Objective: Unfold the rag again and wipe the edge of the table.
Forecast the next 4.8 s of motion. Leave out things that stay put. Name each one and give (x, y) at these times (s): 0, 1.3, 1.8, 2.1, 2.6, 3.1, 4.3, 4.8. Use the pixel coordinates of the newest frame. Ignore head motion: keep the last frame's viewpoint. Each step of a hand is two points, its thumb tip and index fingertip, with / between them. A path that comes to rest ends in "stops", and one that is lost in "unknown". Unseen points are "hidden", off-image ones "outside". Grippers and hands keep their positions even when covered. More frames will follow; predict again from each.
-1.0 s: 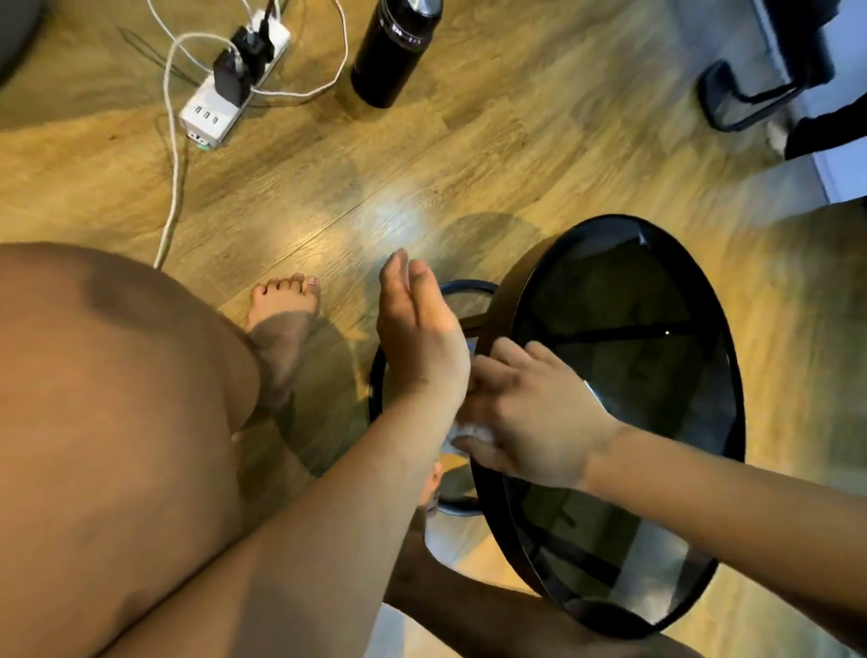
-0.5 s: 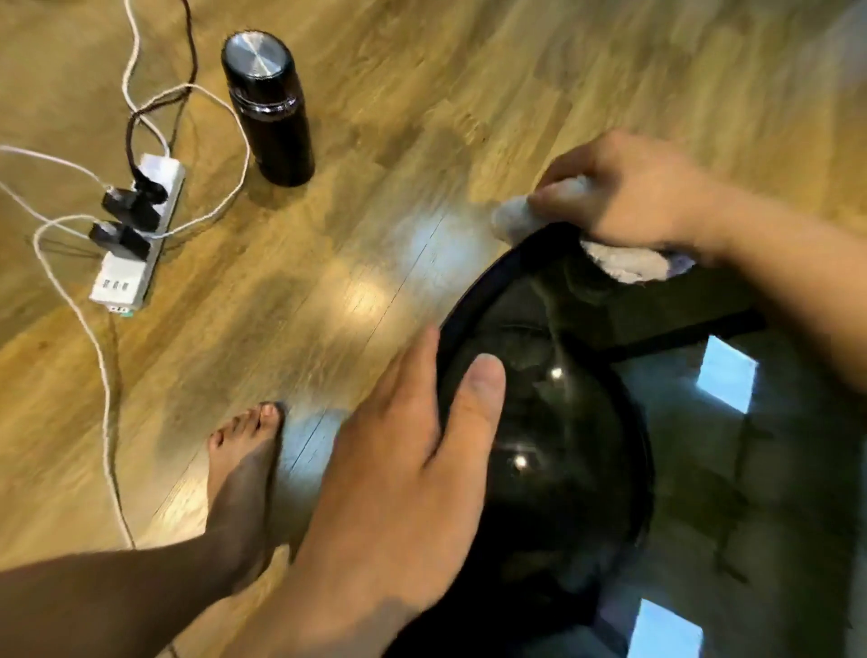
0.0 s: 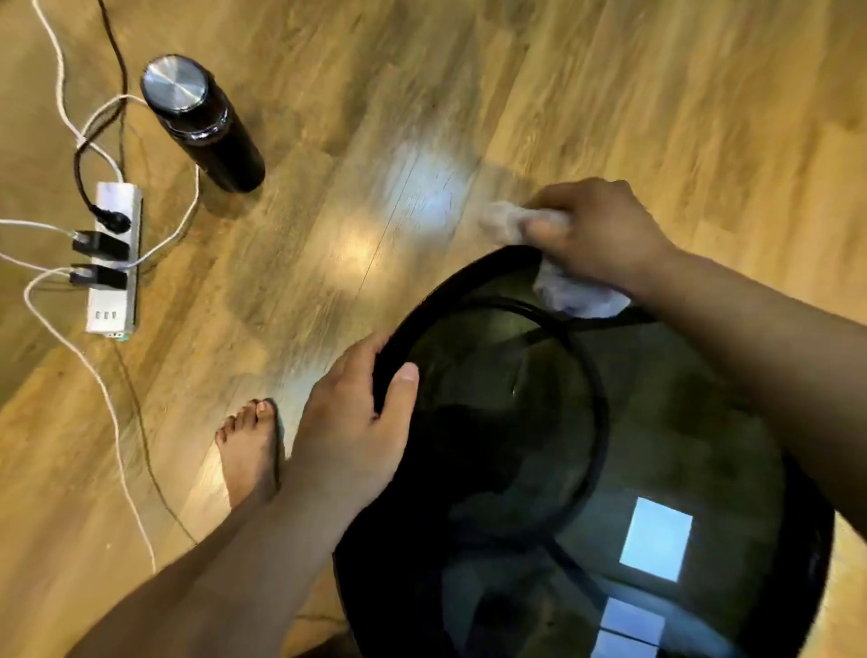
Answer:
light gray rag: (562, 271) (722, 333) (801, 415) (846, 548) (817, 466) outside outside outside
left hand: (419, 353)/(407, 318) (648, 525)/(710, 384) (644, 526)/(708, 382) (642, 523)/(704, 384) (630, 511)/(657, 353) outside/(706, 565) outside/(689, 580) outside/(465, 592)
right hand: (545, 225)/(538, 226) (719, 257)/(706, 281) (798, 327)/(772, 325) outside/(838, 491) (825, 385)/(803, 385) outside outside outside

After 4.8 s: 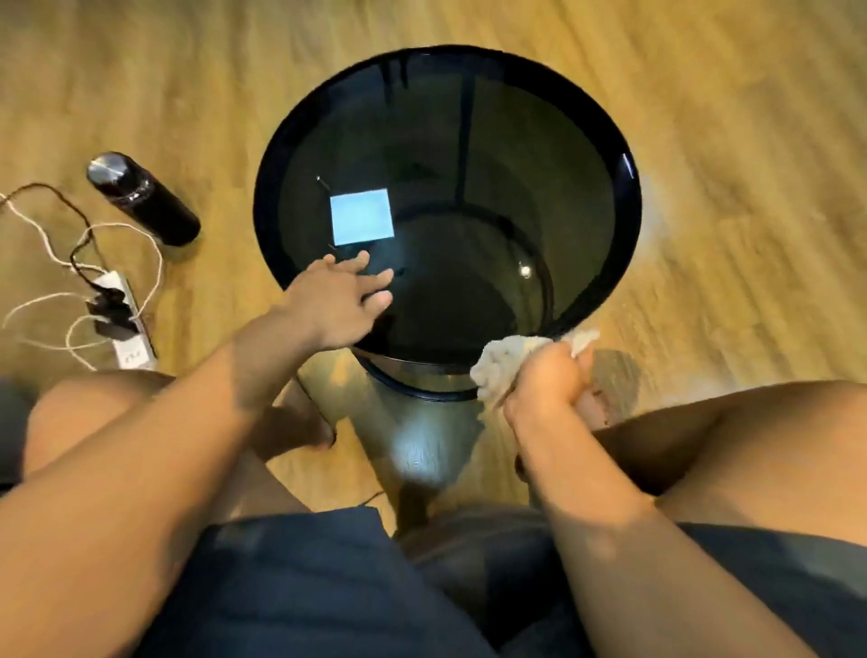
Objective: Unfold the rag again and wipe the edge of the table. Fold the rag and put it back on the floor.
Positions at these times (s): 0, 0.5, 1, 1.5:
light gray rag: (515, 361) (197, 262) (442, 264) (786, 255)
left hand: (384, 289)/(388, 267) (108, 196)/(134, 178) (466, 363)/(411, 261) (742, 247)/(707, 231)
right hand: (541, 348)/(550, 341) (210, 234)/(189, 237) (473, 243)/(489, 190) (850, 263)/(811, 265)

